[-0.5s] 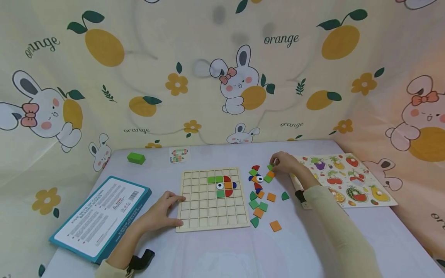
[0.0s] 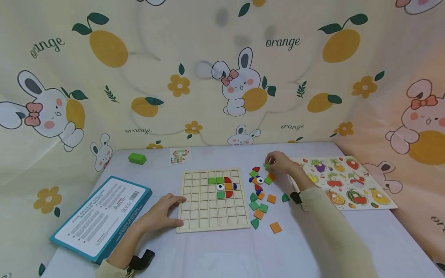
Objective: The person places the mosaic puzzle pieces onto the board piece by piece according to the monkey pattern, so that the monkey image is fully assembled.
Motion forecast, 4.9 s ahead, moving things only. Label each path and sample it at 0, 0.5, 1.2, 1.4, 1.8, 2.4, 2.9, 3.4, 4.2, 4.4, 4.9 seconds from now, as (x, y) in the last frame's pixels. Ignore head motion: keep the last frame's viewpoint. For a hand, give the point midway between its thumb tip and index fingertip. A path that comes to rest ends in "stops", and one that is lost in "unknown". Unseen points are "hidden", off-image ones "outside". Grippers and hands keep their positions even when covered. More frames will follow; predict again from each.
light green square tile: (268, 166) (220, 170) (204, 180) stops
red quarter-circle tile: (256, 168) (256, 168) (256, 168) (256, 168) (256, 168) (256, 168) (257, 168) (256, 168) (251, 165) (235, 165) (197, 177)
right hand: (270, 166) (225, 168) (207, 179) (207, 179) (207, 180) (220, 173) (261, 169) (260, 169) (254, 167) (239, 165) (202, 176)

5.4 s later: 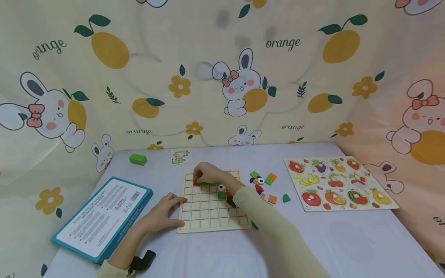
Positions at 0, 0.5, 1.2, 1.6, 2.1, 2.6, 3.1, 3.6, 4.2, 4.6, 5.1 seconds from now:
orange square tile: (277, 228) (277, 228) (277, 228) (277, 228) (277, 228) (276, 228) (214, 196) (197, 188) stops
right hand: (200, 182) (200, 182) (216, 175) (258, 172) (273, 215) (272, 228) (218, 194) (200, 185) (199, 187) stops

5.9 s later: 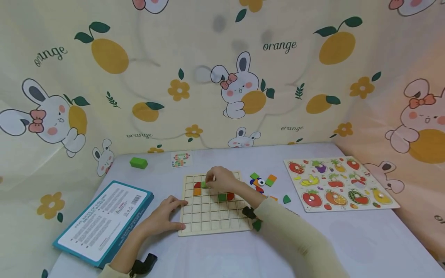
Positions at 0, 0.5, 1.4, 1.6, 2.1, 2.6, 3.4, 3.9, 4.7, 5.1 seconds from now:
blue semicircle tile: (260, 194) (260, 194) (260, 194) (260, 194) (259, 196) (227, 186) (189, 192) stops
right hand: (212, 185) (259, 189) (264, 189) (264, 190) (263, 195) (230, 185) (194, 190) (194, 192) (207, 186) (248, 181)

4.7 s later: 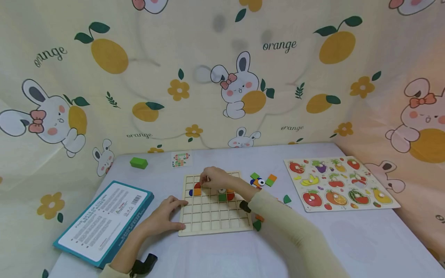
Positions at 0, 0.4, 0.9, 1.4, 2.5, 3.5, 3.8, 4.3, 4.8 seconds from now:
white eye tile: (261, 182) (261, 182) (261, 182) (261, 181) (205, 189) (205, 190) (205, 191) hidden hidden
right hand: (207, 186) (248, 180) (263, 182) (262, 181) (209, 188) (208, 191) (207, 191) (205, 196) unknown

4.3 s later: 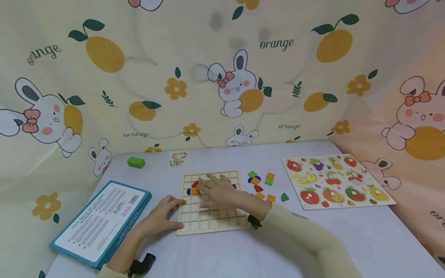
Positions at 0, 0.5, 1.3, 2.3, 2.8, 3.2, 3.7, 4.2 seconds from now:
red quarter-circle tile: (258, 188) (258, 188) (258, 188) (258, 188) (258, 186) (253, 181) (229, 181) (201, 192)

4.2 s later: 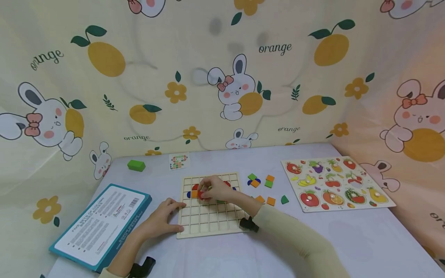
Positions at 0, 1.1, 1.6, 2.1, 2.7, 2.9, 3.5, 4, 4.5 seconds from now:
right hand: (204, 194) (201, 204) (195, 217) (197, 218) (222, 203) (247, 193) (267, 197) (271, 184) (270, 187)

